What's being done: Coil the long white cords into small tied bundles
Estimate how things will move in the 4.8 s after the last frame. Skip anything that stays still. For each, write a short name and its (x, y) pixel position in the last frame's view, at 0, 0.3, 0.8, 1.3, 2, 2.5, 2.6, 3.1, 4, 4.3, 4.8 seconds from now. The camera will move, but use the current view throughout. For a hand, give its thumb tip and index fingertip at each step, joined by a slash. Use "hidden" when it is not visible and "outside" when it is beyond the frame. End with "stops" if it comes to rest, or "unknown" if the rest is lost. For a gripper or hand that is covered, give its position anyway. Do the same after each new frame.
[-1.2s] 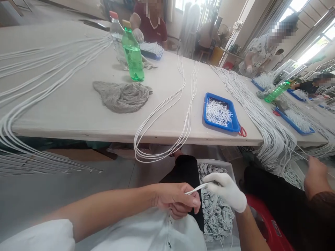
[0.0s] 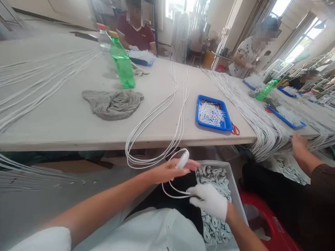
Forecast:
long white cord: (182, 163) (170, 156) (170, 161) (176, 165) (180, 178) (174, 172) (175, 170) (182, 187) (170, 159) (184, 169) (184, 187)
left hand: (186, 170)/(193, 167) (176, 159)/(178, 162) (179, 154)/(181, 160) (185, 164)/(186, 173) (183, 175)/(190, 180) (186, 165)/(193, 172) (187, 167)/(193, 175) (190, 180)/(199, 199) (173, 159)/(178, 161) (191, 176)/(197, 180) (186, 170)/(189, 182)
right hand: (199, 193)/(194, 189) (207, 183)/(204, 186) (218, 187)/(213, 184) (215, 196)/(217, 185) (216, 168)/(212, 170) (233, 180)/(230, 177) (224, 185)/(224, 178) (191, 181)/(192, 160) (204, 175)/(200, 176) (205, 184)/(200, 179) (218, 172)/(214, 168)

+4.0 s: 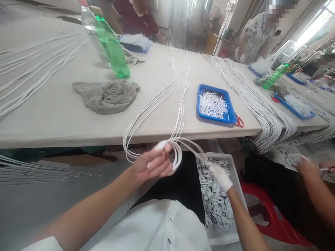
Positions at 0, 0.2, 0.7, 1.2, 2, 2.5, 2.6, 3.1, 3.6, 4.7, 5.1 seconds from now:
long white cord: (170, 155) (185, 164) (186, 184) (182, 172) (167, 155) (163, 150) (162, 145) (190, 179) (182, 179) (185, 171) (183, 177)
left hand: (172, 156)/(178, 158) (193, 173)/(199, 177) (187, 167)/(190, 180) (186, 159)/(186, 173) (173, 145)/(177, 146) (165, 137)/(168, 139) (171, 141)/(174, 144) (198, 186)/(198, 198) (183, 178)/(184, 185) (190, 172)/(189, 183) (189, 183)/(186, 192)
right hand: (207, 169)/(203, 170) (207, 180)/(202, 174) (222, 167)/(217, 163) (213, 161)/(210, 161) (226, 182)/(221, 181) (220, 201)/(218, 195) (220, 202)/(216, 198) (239, 176)/(232, 173) (237, 164)/(232, 165) (192, 174)/(188, 160) (188, 183)/(184, 160)

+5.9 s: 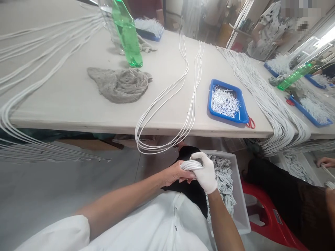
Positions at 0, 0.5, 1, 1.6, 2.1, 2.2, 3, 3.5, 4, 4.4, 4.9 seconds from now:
long white cord: (191, 166) (191, 172) (194, 170) (190, 174) (186, 170) (186, 169) (187, 168) (185, 174) (183, 172) (185, 177) (186, 173)
left hand: (196, 180)/(192, 180) (195, 189)/(185, 187) (190, 171)/(194, 165) (199, 191)/(197, 186) (197, 184)/(194, 176) (195, 181)/(194, 175) (196, 183)/(193, 176) (194, 186)/(194, 184) (190, 186)/(193, 185) (193, 191)/(195, 192) (197, 179)/(189, 182)
right hand: (194, 165)/(193, 157) (193, 167)/(193, 160) (196, 168)/(195, 163) (193, 168)/(190, 158) (192, 165)/(187, 153) (193, 165)/(189, 156) (191, 163)/(194, 163) (192, 167)/(186, 154) (189, 167)/(186, 156) (192, 161)/(188, 168) (192, 158)/(191, 165)

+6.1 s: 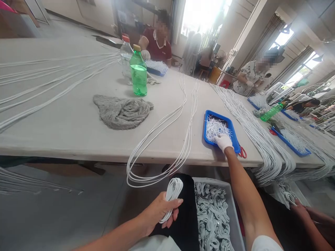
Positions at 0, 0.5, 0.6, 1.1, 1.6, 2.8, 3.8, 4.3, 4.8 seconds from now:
long white cord: (172, 195) (169, 198) (167, 194) (180, 178) (190, 233) (182, 206) (179, 201) (176, 226) (174, 213)
white twist tie: hidden hidden (217, 140) (195, 193) (185, 219) (185, 217) (181, 210) (182, 221) (177, 214)
left hand: (184, 198)/(174, 208) (181, 199)/(170, 206) (177, 196)/(165, 203) (186, 186)/(182, 190) (189, 248)/(181, 241) (188, 211)/(183, 216) (186, 213)/(181, 213) (184, 216)/(183, 217) (179, 224)/(176, 223)
right hand: (215, 137)/(216, 141) (215, 137)/(216, 141) (219, 141)/(220, 146) (203, 207)/(209, 220) (188, 203)/(192, 211) (195, 197)/(187, 190) (184, 211)/(185, 222) (182, 223)/(182, 233) (183, 218)/(183, 221)

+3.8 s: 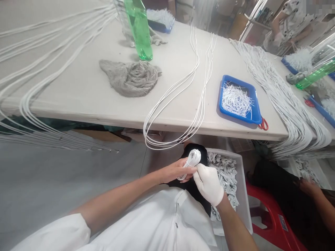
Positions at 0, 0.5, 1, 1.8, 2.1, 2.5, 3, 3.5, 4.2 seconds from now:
long white cord: (191, 162) (189, 179) (187, 171) (184, 177) (191, 170) (184, 175) (184, 172) (186, 164) (189, 170)
white twist tie: (193, 168) (194, 177) (190, 171) (186, 178) (193, 172) (185, 178) (187, 172) (189, 169) (189, 175)
left hand: (197, 171)/(193, 171) (196, 173)/(195, 173) (191, 178)/(189, 177) (200, 168)/(202, 162) (192, 187)/(195, 180) (199, 171)/(204, 171) (189, 179)/(190, 183) (189, 176)/(190, 171) (189, 180)/(192, 175)
right hand: (196, 169)/(196, 177) (194, 178)/(194, 184) (194, 175)/(195, 177) (189, 181)/(192, 191) (196, 175)/(198, 179) (188, 180)/(186, 188) (190, 174)/(193, 177) (194, 167)/(193, 169) (190, 174)/(195, 179)

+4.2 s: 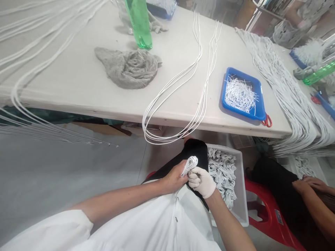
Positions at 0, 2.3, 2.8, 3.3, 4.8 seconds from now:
long white cord: hidden (214, 148) (219, 151) (215, 156) (203, 166)
left hand: (189, 176)/(192, 171) (221, 144)/(219, 154) (226, 144)/(232, 146) (223, 148)/(221, 160) (203, 179)/(208, 155)

